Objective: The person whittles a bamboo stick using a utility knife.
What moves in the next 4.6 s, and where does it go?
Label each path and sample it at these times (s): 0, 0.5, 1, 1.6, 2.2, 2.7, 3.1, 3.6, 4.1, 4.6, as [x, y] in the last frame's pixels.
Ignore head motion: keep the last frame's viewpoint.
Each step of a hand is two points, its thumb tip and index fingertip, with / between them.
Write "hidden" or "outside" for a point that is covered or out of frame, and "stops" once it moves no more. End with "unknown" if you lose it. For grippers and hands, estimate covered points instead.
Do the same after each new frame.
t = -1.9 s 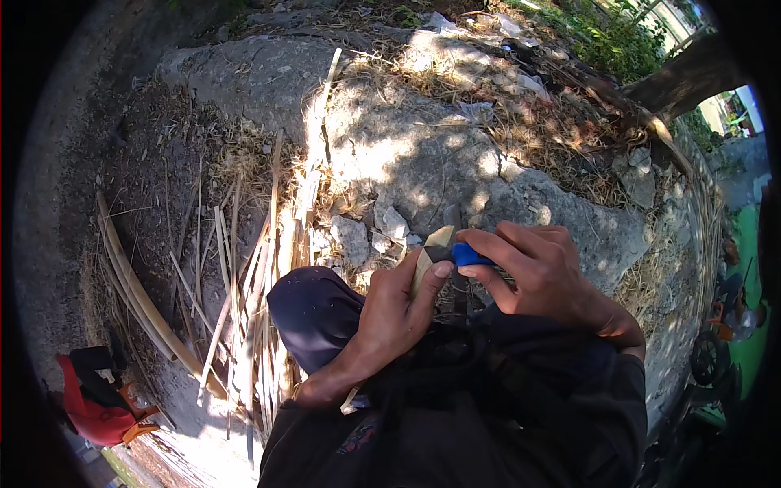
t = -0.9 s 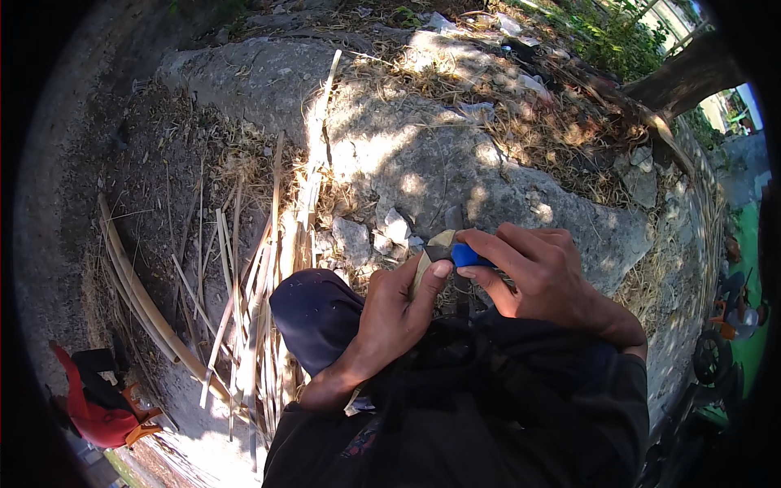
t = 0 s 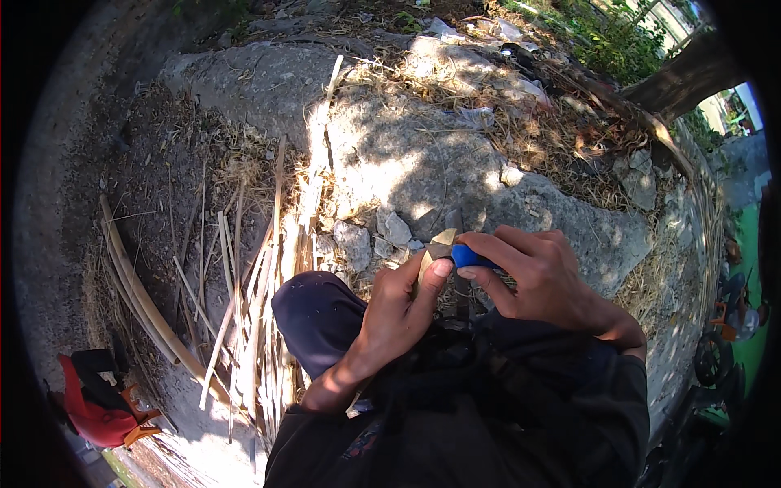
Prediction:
short flat bamboo stick: [425, 267] [426, 268] [429, 258] [434, 255] [446, 259] [430, 274] [427, 265] [418, 247] [413, 271] [421, 277]
blue utility knife: [464, 255] [466, 254] [473, 247] [464, 243] [490, 241] [464, 262] [461, 249] [495, 188] [466, 256] [461, 266]
left hand: [444, 264]/[444, 275] [441, 261]/[439, 294] [444, 264]/[443, 262] [441, 268]/[435, 258] [436, 272]/[453, 288] [449, 281]/[440, 279] [440, 272]/[428, 269] [410, 246]/[428, 269] [428, 274]/[435, 278] [456, 296]/[448, 285]
right hand: [467, 273]/[470, 240] [470, 273]/[472, 242] [470, 265]/[475, 238] [463, 257]/[469, 232] [484, 247]/[490, 219] [458, 283]/[468, 257] [453, 268]/[463, 244] [499, 192]/[500, 204] [454, 279]/[459, 247] [455, 283]/[461, 251]

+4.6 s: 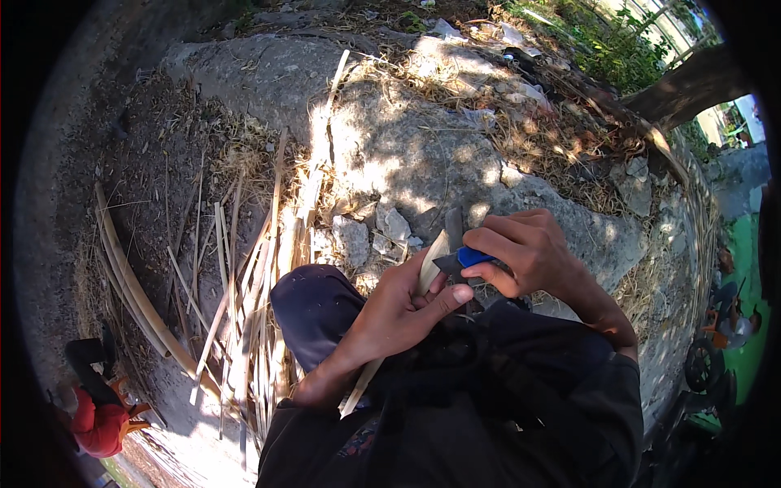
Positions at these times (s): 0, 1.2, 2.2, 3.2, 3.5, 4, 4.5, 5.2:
short flat bamboo stick: [430, 268] [428, 275] [430, 262] [426, 259] [430, 254] [442, 262] [445, 272] [442, 261]
blue utility knife: [470, 257] [467, 265] [460, 240] [460, 236] [460, 231] [508, 167] [482, 248] [462, 221]
left hand: [465, 287]/[455, 277] [473, 311]/[419, 305] [458, 261]/[447, 260] [452, 257]/[438, 261] [446, 258]/[430, 256] [461, 270]/[448, 266] [462, 278]/[451, 276] [466, 282]/[449, 275]
right hand: [463, 275]/[470, 243] [460, 281]/[470, 248] [461, 226]/[460, 213] [460, 238]/[456, 217] [454, 230]/[459, 218] [503, 174]/[505, 172] [473, 243]/[477, 234] [464, 212]/[470, 204]

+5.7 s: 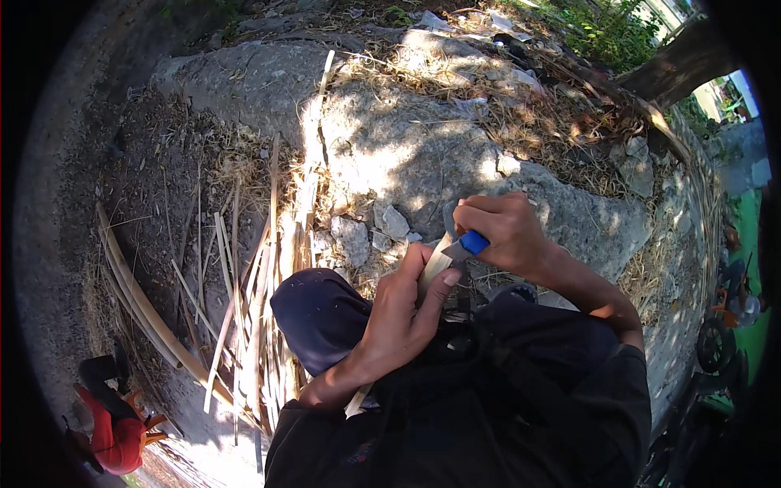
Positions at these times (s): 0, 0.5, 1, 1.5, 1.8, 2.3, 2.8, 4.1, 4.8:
short flat bamboo stick: [433, 267] [438, 265] [430, 248] [449, 270] [434, 254] [441, 268] [427, 280] [430, 266] [421, 262]
blue utility knife: [472, 243] [466, 241] [461, 218] [515, 143] [477, 255] [472, 244] [507, 184] [520, 144] [456, 237]
left hand: [454, 273]/[439, 271] [452, 272]/[438, 279] [441, 260]/[431, 265] [458, 280]/[449, 280] [445, 264]/[448, 259] [457, 278]/[462, 272] [463, 286]/[444, 308] [454, 270]/[444, 293] [439, 258]/[438, 276]
right hand: [463, 231]/[468, 222] [451, 231]/[463, 225] [454, 215]/[468, 208] [509, 153]/[507, 143] [470, 220]/[479, 217] [462, 229]/[469, 218] [493, 182]/[513, 189] [511, 154]/[514, 154] [451, 239]/[452, 220]

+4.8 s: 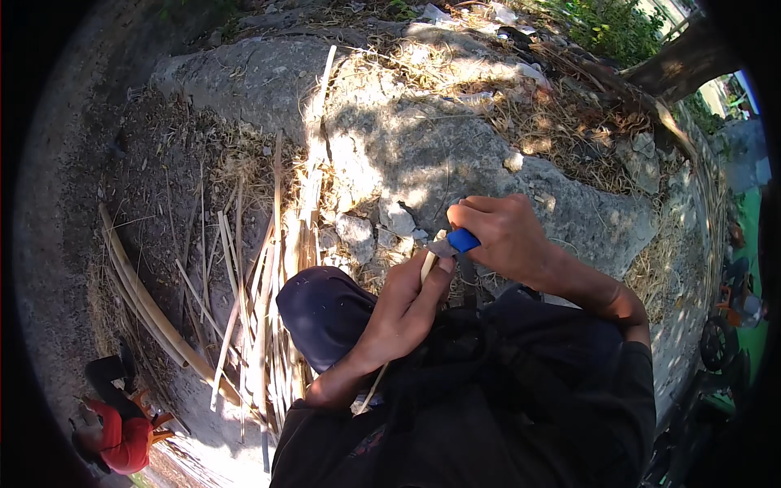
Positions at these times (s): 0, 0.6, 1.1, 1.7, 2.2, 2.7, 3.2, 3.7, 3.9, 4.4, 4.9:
blue utility knife: [463, 239] [520, 144] [471, 250] [504, 158] [473, 254] [464, 234] [504, 211] [473, 258] [472, 256] [462, 237] [517, 172]
left hand: [446, 262]/[445, 279] [443, 260]/[438, 280] [443, 274]/[432, 303] [459, 286]/[453, 301] [454, 271]/[439, 263] [452, 268]/[439, 261] [456, 267]/[439, 256] [468, 280]/[452, 271] [467, 278]/[451, 270] [462, 264]/[452, 250] [461, 266]/[443, 264]
right hand: [458, 241]/[458, 222] [517, 155]/[518, 157] [464, 241]/[468, 235] [498, 165]/[502, 168] [471, 249]/[473, 234] [463, 220]/[467, 209] [487, 205]/[499, 204] [457, 240]/[468, 235] [461, 238]/[468, 233] [459, 219]/[466, 217] [505, 164]/[506, 155]

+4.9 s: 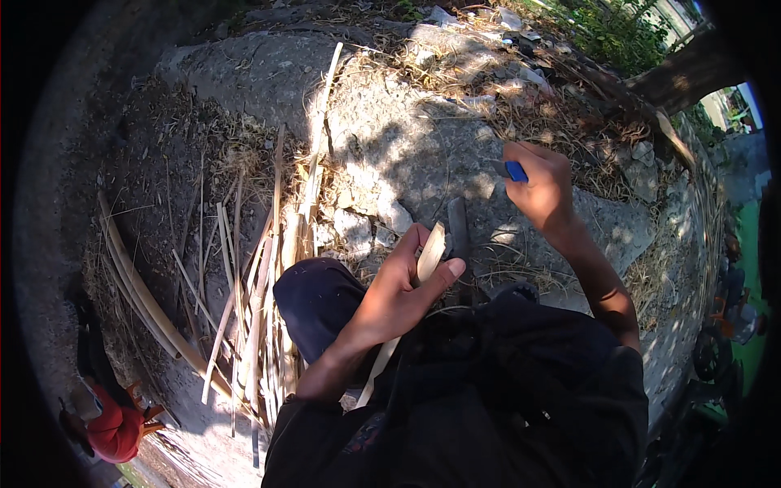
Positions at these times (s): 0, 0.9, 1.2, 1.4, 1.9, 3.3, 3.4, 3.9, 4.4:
short flat bamboo stick: [428, 259] [465, 296] [425, 255] [427, 263] [465, 282] [440, 232] [443, 233] [447, 251] [445, 241]
blue utility knife: [516, 172] [501, 137] [492, 201] [458, 244] [470, 168] [507, 223] [495, 234] [487, 233] [480, 224]
left hand: [459, 262]/[441, 259] [487, 298]/[466, 305] [451, 266]/[443, 263] [445, 263]/[435, 256] [460, 275]/[454, 267] [432, 245]/[442, 263] [436, 248]/[445, 266] [456, 261]/[453, 274] [450, 251]/[445, 264]
right hand: [505, 164]/[506, 155] [501, 147]/[503, 146] [482, 203]/[487, 193] [464, 244]/[459, 224] [484, 181]/[482, 175] [486, 229]/[492, 218] [482, 237]/[485, 223] [478, 233]/[477, 219] [471, 209]/[478, 203]

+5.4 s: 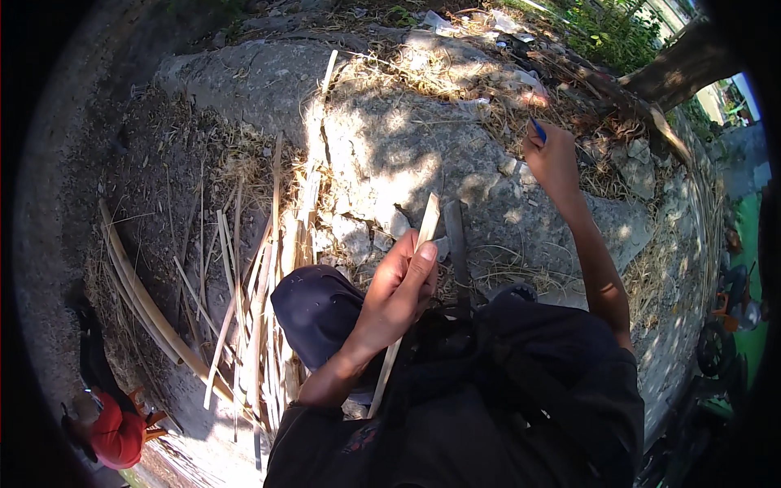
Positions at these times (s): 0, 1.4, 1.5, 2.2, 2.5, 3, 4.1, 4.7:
short flat bamboo stick: [426, 232] [436, 250] [436, 250] [428, 238] [452, 255] [434, 247] [433, 238] [438, 240]
blue utility knife: [539, 132] [478, 226] [478, 225] [466, 217] [515, 144] [474, 230] [524, 172] [470, 239]
left hand: [433, 246]/[434, 270] [448, 259]/[441, 275] [448, 259]/[441, 275] [441, 251]/[437, 263] [464, 264]/[458, 276] [442, 256]/[447, 267] [428, 248]/[444, 267] [436, 257]/[439, 287]
right hand: [525, 138]/[530, 144] [470, 223]/[473, 213] [470, 224]/[473, 214] [461, 212]/[463, 200] [510, 142]/[516, 143] [463, 228]/[466, 212] [503, 171]/[521, 177] [463, 233]/[463, 222]

